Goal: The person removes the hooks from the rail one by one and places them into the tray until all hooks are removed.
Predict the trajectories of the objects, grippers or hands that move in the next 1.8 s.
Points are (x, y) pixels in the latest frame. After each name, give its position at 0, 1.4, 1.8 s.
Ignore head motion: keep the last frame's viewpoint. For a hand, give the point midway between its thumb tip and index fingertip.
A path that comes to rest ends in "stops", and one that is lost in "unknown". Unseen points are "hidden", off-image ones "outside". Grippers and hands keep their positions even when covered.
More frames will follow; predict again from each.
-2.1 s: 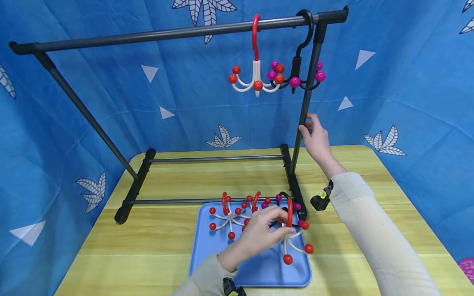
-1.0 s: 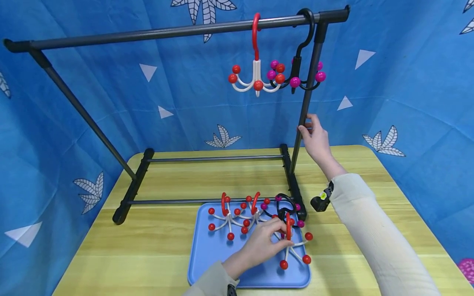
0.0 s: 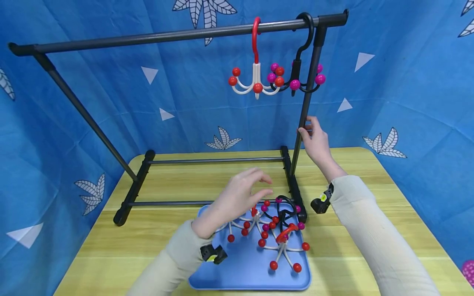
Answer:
left hand: (274, 188) (259, 44) (258, 41)

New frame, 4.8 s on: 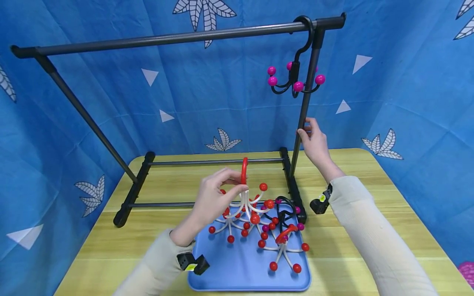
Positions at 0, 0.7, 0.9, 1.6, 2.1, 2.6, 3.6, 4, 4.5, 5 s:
red and white multi-prong hook: (244, 195) (254, 229) (254, 236) (255, 245) (257, 247) stops
left hand: (249, 183) (260, 220) (260, 228) (258, 237) (258, 244) (260, 253) (251, 170) (266, 125) (291, 74) (314, 47)

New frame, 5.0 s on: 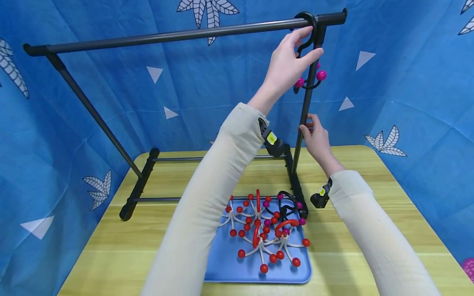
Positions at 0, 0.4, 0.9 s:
black hook with pink balls: (299, 61) (298, 62) (289, 59)
left hand: (315, 43) (312, 43) (297, 33)

